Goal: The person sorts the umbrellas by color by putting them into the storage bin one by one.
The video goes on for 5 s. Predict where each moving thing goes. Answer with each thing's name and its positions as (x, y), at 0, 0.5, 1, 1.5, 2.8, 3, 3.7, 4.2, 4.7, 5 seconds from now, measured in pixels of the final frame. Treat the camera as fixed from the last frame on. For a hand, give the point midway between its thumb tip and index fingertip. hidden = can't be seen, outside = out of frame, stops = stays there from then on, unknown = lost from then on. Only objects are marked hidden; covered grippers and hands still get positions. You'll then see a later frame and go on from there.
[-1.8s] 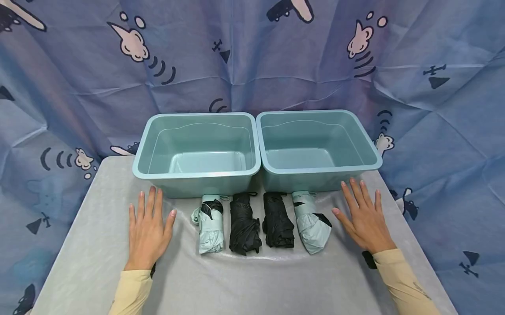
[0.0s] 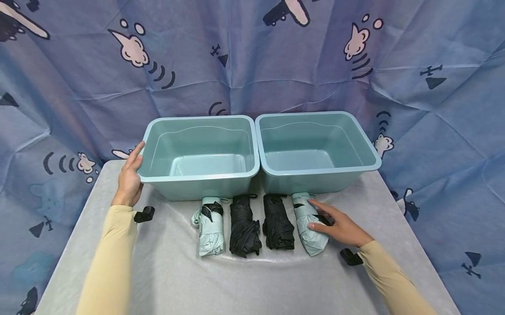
mint green folded umbrella: (310, 226) (305, 225) (313, 223) (315, 219) (178, 143) (171, 146) (165, 151) (158, 155) (160, 158) (161, 160)
right hand: (317, 212) (305, 213) (315, 214) (322, 208) (184, 129) (175, 132) (171, 139) (164, 143) (166, 148) (167, 148)

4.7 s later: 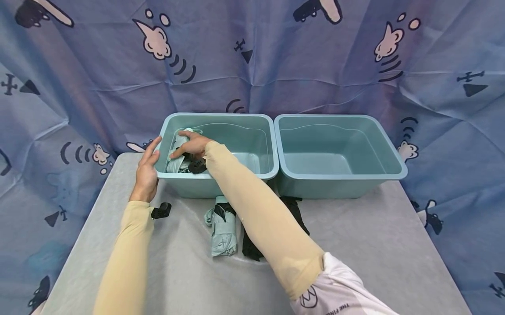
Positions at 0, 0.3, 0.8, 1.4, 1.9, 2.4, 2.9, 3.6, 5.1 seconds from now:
mint green folded umbrella: (178, 155) (179, 156) (184, 161) (191, 162) stops
black folded umbrella: (294, 213) (294, 213) (294, 213) (294, 213) (294, 213) (294, 213) (294, 213) (294, 213) (292, 226)
right hand: (183, 144) (183, 144) (184, 147) (186, 146) (189, 136) (205, 147) (236, 170) (279, 197) (289, 219)

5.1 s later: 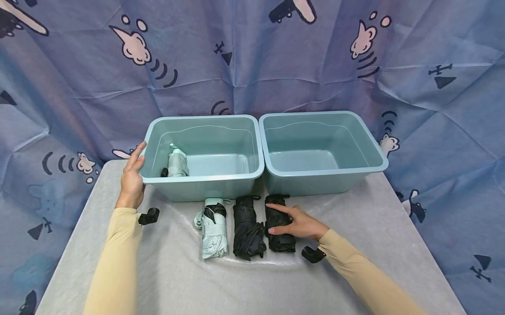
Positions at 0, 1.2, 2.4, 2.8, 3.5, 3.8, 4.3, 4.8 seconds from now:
black folded umbrella: (279, 223) (301, 219) (297, 136) (289, 138) (281, 148) (280, 151) (280, 155) (276, 160)
right hand: (277, 216) (304, 210) (298, 130) (287, 133) (276, 146) (276, 150) stops

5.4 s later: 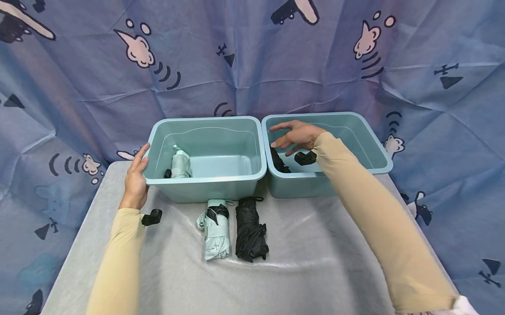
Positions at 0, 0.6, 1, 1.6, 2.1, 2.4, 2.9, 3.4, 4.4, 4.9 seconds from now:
black folded umbrella: (250, 230) (250, 230) (250, 230) (250, 230) (250, 230) (249, 230) (248, 231) (253, 231) (276, 226) (295, 192)
right hand: (280, 138) (283, 146) (283, 172) (266, 213) (250, 222) (246, 225) (245, 226) (252, 227) (276, 223) (297, 188)

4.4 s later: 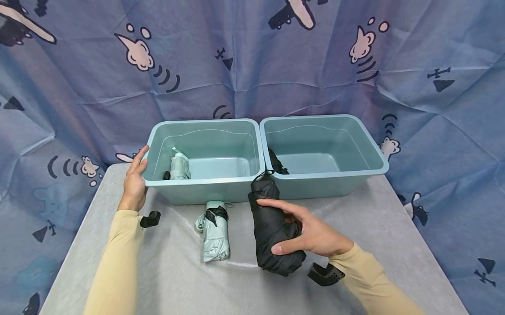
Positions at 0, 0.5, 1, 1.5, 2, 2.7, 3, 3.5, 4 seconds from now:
black folded umbrella: (275, 226) (293, 192) (304, 148) (305, 133) (296, 141) (289, 150) (288, 153) (288, 158) (288, 161)
right hand: (274, 223) (295, 189) (306, 146) (304, 131) (296, 139) (290, 153) (289, 158) stops

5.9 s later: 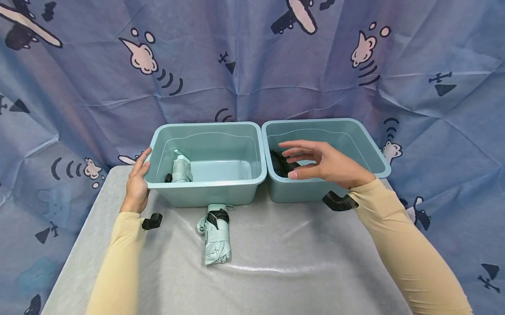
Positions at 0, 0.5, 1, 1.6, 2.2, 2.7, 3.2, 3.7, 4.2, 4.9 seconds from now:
mint green folded umbrella: (217, 234) (217, 234) (217, 234) (217, 234) (211, 235) (211, 236) (209, 243) (205, 235) (193, 179) (192, 140)
right hand: (293, 161) (275, 197) (238, 225) (217, 231) (210, 236) (211, 237) (210, 246) (207, 238) (193, 180) (192, 138)

